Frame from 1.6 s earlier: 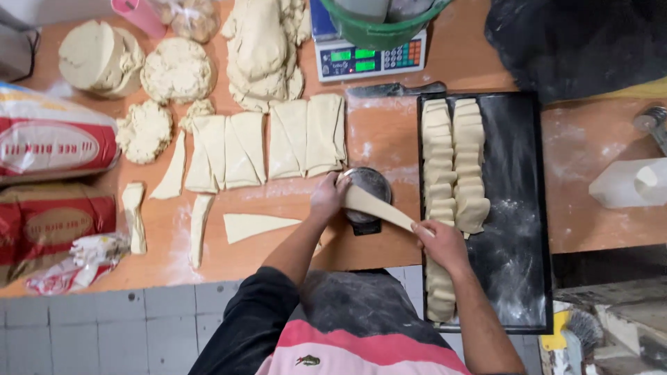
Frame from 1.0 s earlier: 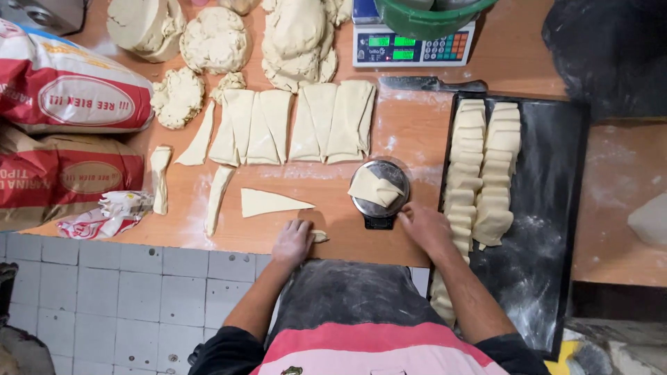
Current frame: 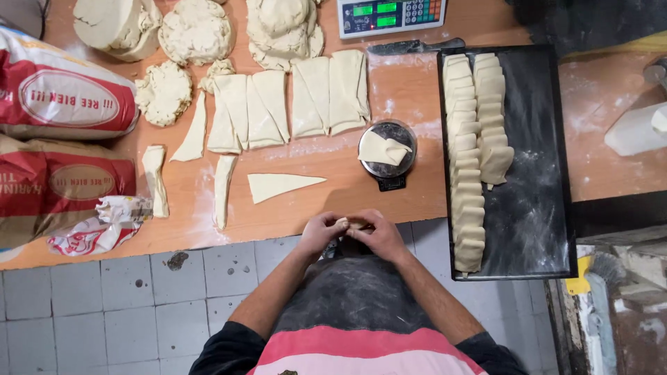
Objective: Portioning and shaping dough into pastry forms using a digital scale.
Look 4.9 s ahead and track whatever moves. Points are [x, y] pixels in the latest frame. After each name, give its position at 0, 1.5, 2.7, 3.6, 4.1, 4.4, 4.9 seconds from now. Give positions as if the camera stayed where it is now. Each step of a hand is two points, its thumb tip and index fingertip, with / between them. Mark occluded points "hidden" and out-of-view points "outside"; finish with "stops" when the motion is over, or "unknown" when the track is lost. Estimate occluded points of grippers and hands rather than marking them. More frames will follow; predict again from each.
small dough scrap: [352, 223] [387, 223] [367, 247] [383, 226] [361, 225] hidden hidden
left hand: [347, 223]/[349, 221] [382, 226]/[378, 224] [368, 250]/[365, 237] [382, 229]/[375, 228] [362, 227]/[365, 222] [331, 210]/[330, 201] [366, 165]/[359, 157]
right hand: [351, 228]/[351, 215] [392, 234]/[389, 220] [381, 161]/[378, 142] [389, 233]/[386, 224] [387, 234]/[389, 221] [403, 159]/[403, 148] [428, 175]/[433, 158]

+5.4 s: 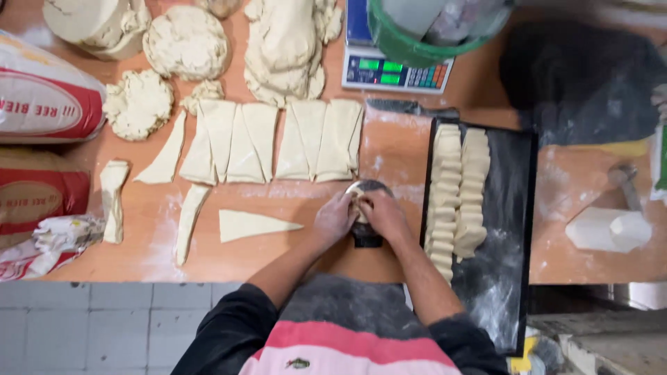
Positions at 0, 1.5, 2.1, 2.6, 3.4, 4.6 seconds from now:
dough triangle: [359, 200] [368, 203] [370, 199] [375, 204] [380, 218] [464, 271]
left hand: [357, 211]/[353, 194] [358, 215]/[359, 203] [365, 233]/[375, 216] [365, 236]/[377, 209] [362, 211]/[369, 193] [493, 267]/[490, 249]
right hand: [360, 203]/[361, 198] [367, 232]/[371, 209] [375, 237]/[378, 215] [384, 237]/[381, 219] [402, 239]/[404, 238] [491, 288]/[493, 282]

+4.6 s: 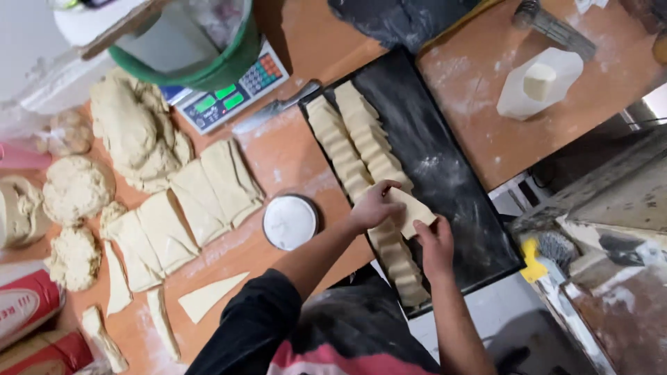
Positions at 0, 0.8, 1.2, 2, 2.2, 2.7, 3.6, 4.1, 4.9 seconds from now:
dough triangle: [411, 210] [393, 201] stops
dough triangle: [208, 297] [208, 297] [217, 288] [265, 263] [273, 245] [266, 227] [271, 233] stops
long dough strip: [162, 322] [162, 322] [162, 322] [162, 322] [162, 322] [162, 322] [162, 322] [161, 333] [143, 354]
left hand: [405, 203]/[401, 184] [262, 288]/[256, 279] [194, 304]/[178, 309] [235, 247]/[241, 252] [237, 231]/[235, 235] [225, 284]/[218, 282] [187, 305]/[179, 299] [153, 332]/[145, 330] [209, 347]/[215, 324]
right hand: [419, 220]/[424, 211] [355, 194]/[359, 189] [248, 303]/[246, 291] [267, 271]/[282, 272] [294, 245]/[307, 247] [288, 224]/[299, 216] [278, 266]/[279, 263] [220, 323]/[224, 316] [235, 347]/[231, 331]

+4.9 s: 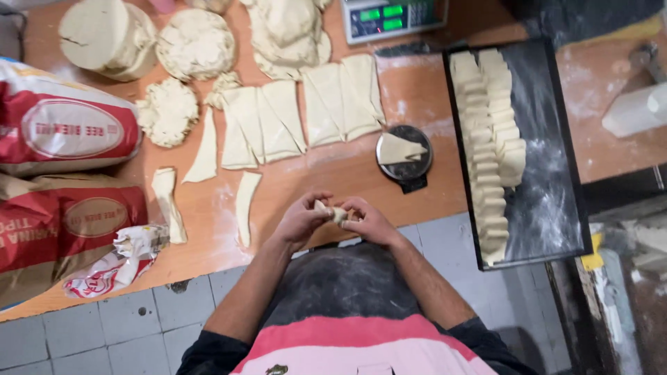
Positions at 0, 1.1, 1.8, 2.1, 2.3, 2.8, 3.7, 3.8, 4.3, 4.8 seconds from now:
small dough piece: [332, 213] [443, 182] [434, 177] [431, 175] [424, 173] [406, 168] [396, 189] [397, 204] [395, 210] [382, 223]
left hand: [328, 213]/[332, 198] [389, 167]/[390, 151] [342, 187]/[339, 180] [344, 194]/[342, 189] [342, 200]/[339, 196] [340, 199]/[339, 195] [390, 178]/[393, 173] [389, 175]/[391, 170] [397, 208]/[397, 211] [389, 223]/[388, 219]
right hand: [342, 225]/[340, 212] [439, 183]/[439, 176] [434, 176]/[429, 168] [431, 177]/[425, 170] [427, 176]/[425, 173] [394, 169]/[409, 163] [403, 184]/[398, 185] [402, 203]/[395, 205] [399, 211]/[394, 204] [413, 227]/[411, 220]

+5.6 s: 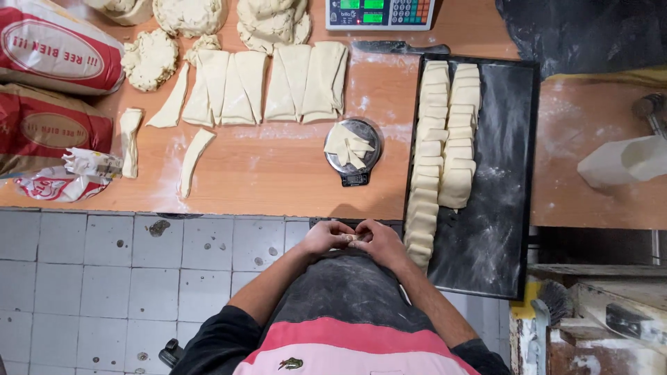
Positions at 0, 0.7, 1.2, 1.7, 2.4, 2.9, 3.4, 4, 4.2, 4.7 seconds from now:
dough triangle: [346, 143] [346, 143] [357, 144] [350, 148] [355, 142] [353, 142] [358, 148] [357, 167] [370, 165] [389, 163]
small dough piece: [351, 239] [275, 206] stops
left hand: [350, 238]/[352, 236] [322, 185]/[322, 179] [344, 159]/[347, 148] [343, 152]/[338, 146] [345, 150]/[347, 143] [341, 164]/[344, 153] [355, 174]/[359, 149] [365, 186]/[369, 158] [350, 152]/[357, 133] [389, 163]/[377, 155]
right hand: [351, 245]/[360, 234] [365, 164]/[371, 150] [380, 166]/[382, 150] [362, 153]/[368, 148] [363, 167]/[357, 148] [359, 173]/[353, 150] [376, 176]/[367, 158] [392, 184]/[398, 177] [394, 180]/[399, 175] [397, 180]/[399, 176]

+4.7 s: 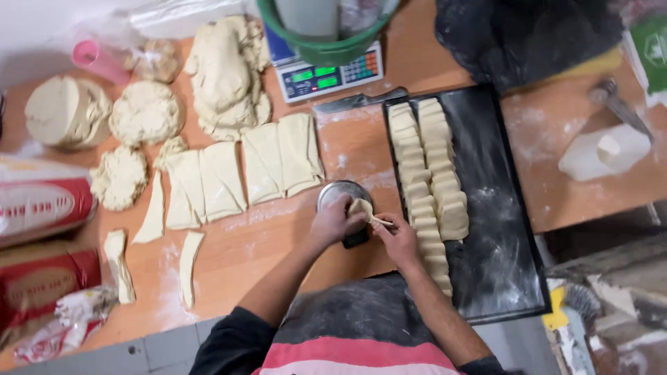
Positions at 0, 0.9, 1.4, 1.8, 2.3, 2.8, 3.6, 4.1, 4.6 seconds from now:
dough triangle: [363, 210] [459, 246] [452, 232] stops
stack of cut dough triangles: [205, 184] [205, 184] [205, 184] [205, 184] [205, 184] [196, 187] [200, 200] [195, 215] [210, 274]
left hand: [363, 212]/[350, 205] [465, 242]/[469, 226] [332, 268]/[329, 254] [185, 288]/[178, 280] [162, 248]/[158, 240] [155, 182]/[138, 178] [160, 164]/[168, 162] [151, 215]/[153, 209] [165, 266]/[181, 241]
right hand: [376, 224]/[376, 218] [460, 262]/[469, 267] [426, 237]/[440, 231] [267, 258]/[265, 242] [235, 265]/[241, 250] [177, 167]/[171, 147] [179, 172]/[171, 156] [176, 219]/[171, 203] [178, 272]/[182, 253]

